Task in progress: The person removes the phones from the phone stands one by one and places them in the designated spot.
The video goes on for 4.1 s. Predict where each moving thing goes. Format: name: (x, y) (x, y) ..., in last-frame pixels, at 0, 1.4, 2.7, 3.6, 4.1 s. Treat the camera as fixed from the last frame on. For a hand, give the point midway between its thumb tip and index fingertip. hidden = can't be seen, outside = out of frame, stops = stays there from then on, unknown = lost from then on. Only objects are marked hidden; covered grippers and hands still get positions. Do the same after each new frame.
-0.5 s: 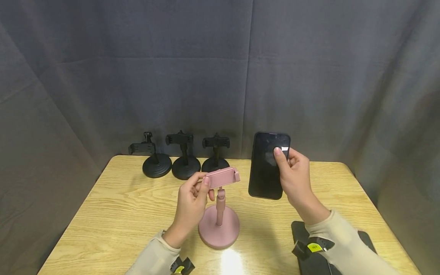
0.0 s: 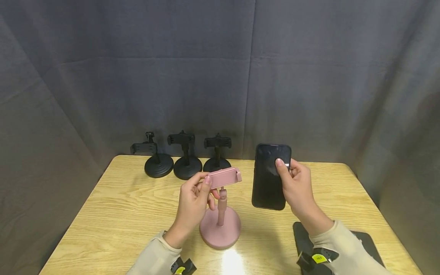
pink phone stand: (222, 208) (228, 196) (243, 177) (248, 168) (248, 166)
black smartphone: (271, 176) (282, 203) (286, 219) (290, 222) (291, 224)
left hand: (215, 176) (220, 157) (235, 147) (243, 137) (247, 136)
right hand: (272, 160) (281, 185) (284, 200) (288, 201) (289, 203)

